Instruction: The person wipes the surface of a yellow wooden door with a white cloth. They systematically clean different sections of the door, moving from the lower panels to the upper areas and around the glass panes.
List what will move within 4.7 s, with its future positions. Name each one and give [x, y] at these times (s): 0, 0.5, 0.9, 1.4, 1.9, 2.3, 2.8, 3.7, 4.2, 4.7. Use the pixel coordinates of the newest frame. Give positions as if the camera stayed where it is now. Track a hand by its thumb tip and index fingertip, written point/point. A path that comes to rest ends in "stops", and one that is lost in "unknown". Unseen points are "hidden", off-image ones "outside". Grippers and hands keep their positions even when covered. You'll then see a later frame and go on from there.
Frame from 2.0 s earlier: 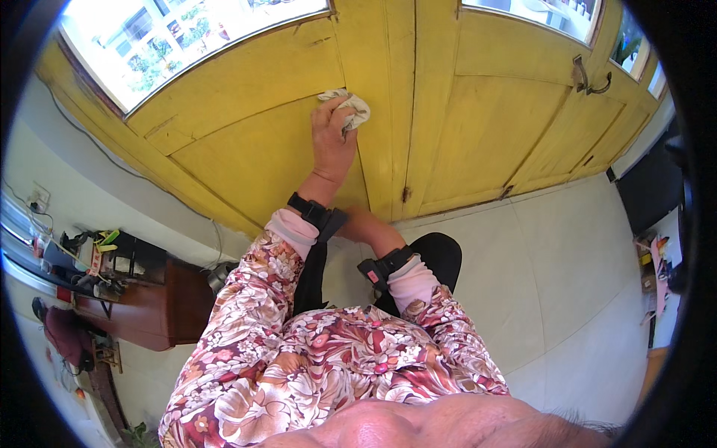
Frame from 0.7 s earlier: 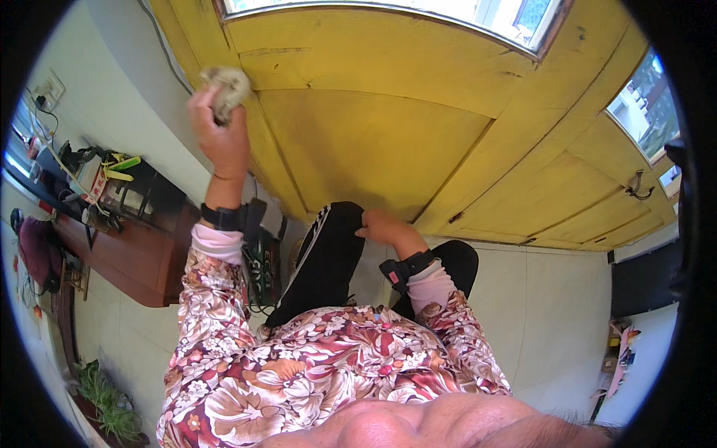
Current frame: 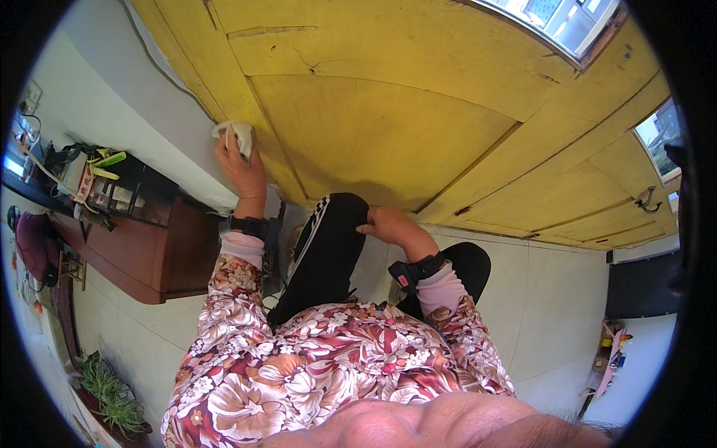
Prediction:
white cloth: [234, 137] [237, 136] outside outside outside hidden hidden [236, 113] [363, 183] [370, 223]
left hand: [251, 147]/[231, 126] [249, 142]/[227, 126] outside outside outside unknown
right hand: [359, 231]/[373, 225] [358, 232]/[374, 227] [355, 229]/[371, 224] [357, 229]/[372, 224] [356, 231]/[370, 225] [360, 236]/[370, 230] [382, 240]/[392, 236] [382, 242]/[393, 240] [392, 194]/[374, 193] [387, 204]/[365, 204]

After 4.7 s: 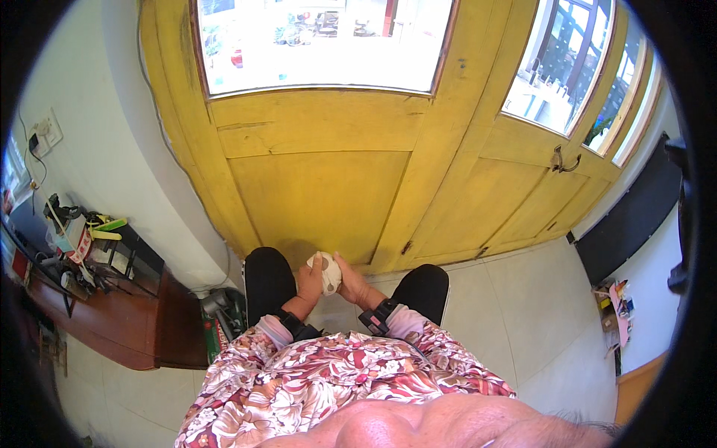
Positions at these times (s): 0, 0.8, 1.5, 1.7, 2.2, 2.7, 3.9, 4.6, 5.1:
white cloth: [326, 272] [339, 286] [336, 273] [333, 271] [359, 256] [447, 94] [202, 108] [362, 97] [440, 74]
left hand: [320, 255]/[325, 265] [336, 261]/[335, 261] [340, 285]/[334, 266] [336, 285]/[330, 263] [342, 276]/[338, 261] [321, 268]/[317, 264] [318, 292]/[312, 283] [329, 295]/[326, 288] [363, 299]/[357, 291]
right hand: [336, 254]/[318, 259] [344, 257]/[326, 265] [340, 257]/[327, 267] [336, 261]/[321, 270] [367, 249]/[360, 245] [438, 101]/[451, 79] [208, 126]/[200, 93] [359, 112]/[366, 85] [437, 84]/[430, 66]

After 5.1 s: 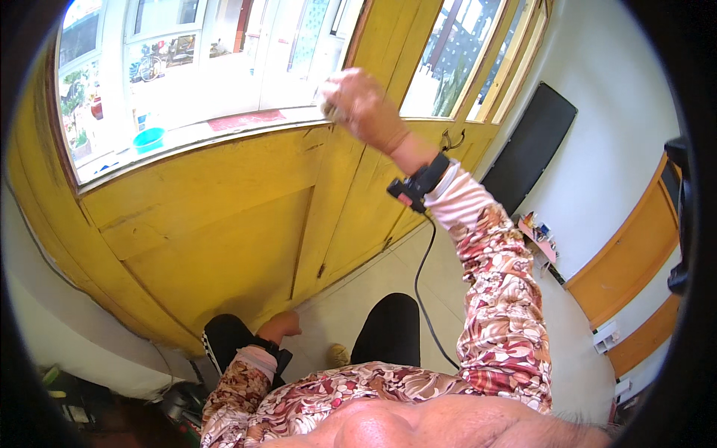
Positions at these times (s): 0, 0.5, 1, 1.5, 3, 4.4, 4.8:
white cloth: [335, 99] [344, 78] [353, 58] [352, 87] [74, 72] [271, 109] [364, 39]
left hand: [302, 334]/[292, 328] [302, 330]/[294, 323] [299, 330]/[294, 323] [282, 326]/[279, 322] [281, 321]/[279, 316] [256, 330]/[252, 321] [275, 327]/[268, 319]
right hand: [331, 110]/[324, 92] outside [339, 77]/[349, 44] [351, 100]/[336, 77] [85, 99]/[61, 77] [269, 128]/[264, 121] [355, 47]/[353, 34]

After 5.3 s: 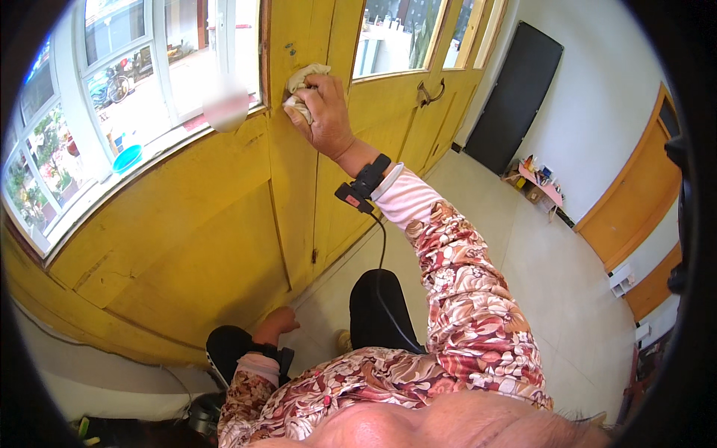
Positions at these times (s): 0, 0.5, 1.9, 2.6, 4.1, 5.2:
white cloth: [303, 91] hidden [348, 89] [403, 86] [368, 104] [332, 60]
left hand: [298, 329]/[292, 321] [297, 331]/[290, 325] [291, 337]/[283, 328] [282, 349]/[276, 340] [262, 354]/[255, 343] [277, 362]/[268, 350]
right hand: [287, 111]/[298, 96] outside [342, 89]/[351, 77] [397, 75]/[403, 71] [353, 107]/[369, 96] [301, 94]/[316, 64]

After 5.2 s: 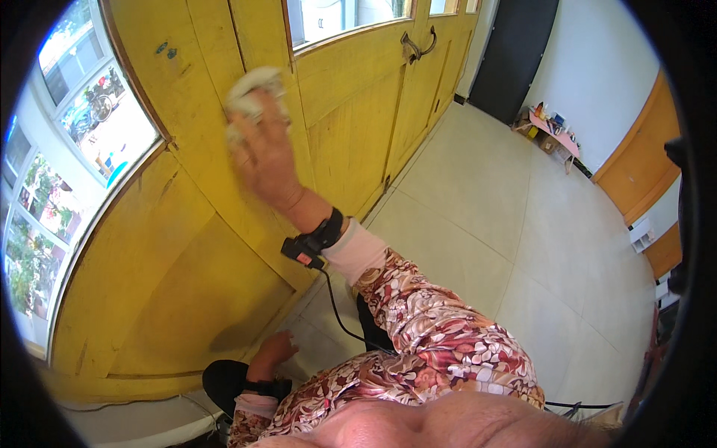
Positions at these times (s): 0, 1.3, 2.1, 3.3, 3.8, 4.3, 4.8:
white cloth: [253, 99] [283, 77] [214, 166] [228, 184] [306, 128] [322, 208] [322, 177]
left hand: [298, 349]/[290, 339] [303, 345]/[297, 333] [302, 336]/[296, 327] [302, 334]/[295, 323] [302, 332]/[296, 322] [299, 324]/[293, 314] [301, 325]/[294, 316]
right hand: [237, 143]/[237, 114] [265, 110]/[269, 83] [219, 200]/[204, 189] [230, 214]/[220, 207] [295, 144]/[299, 121] [318, 206]/[324, 199] [317, 178]/[326, 168]

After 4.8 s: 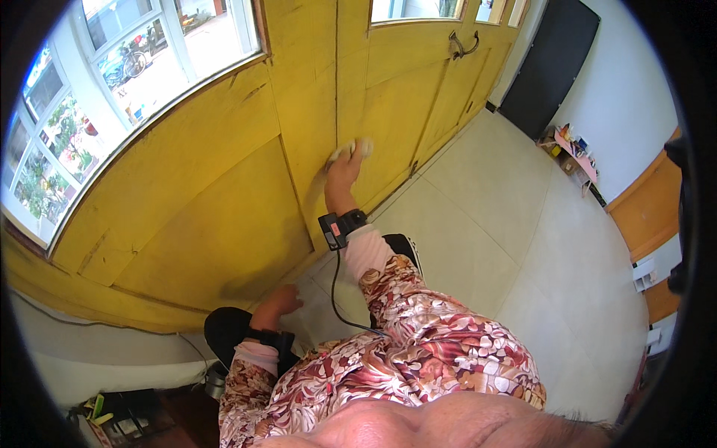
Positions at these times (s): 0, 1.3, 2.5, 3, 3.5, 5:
white cloth: [352, 150] [348, 196] [332, 156] [339, 192] [330, 220] [320, 135]
left hand: [302, 305]/[296, 294] [305, 317]/[299, 304] [311, 306]/[305, 296] [309, 312]/[303, 299] [311, 300]/[310, 292] [313, 304]/[308, 296]
right hand: [346, 150]/[357, 142] [348, 191]/[354, 190] [309, 171]/[333, 149] [324, 196]/[342, 185] [338, 202]/[330, 208] [307, 153]/[317, 123]

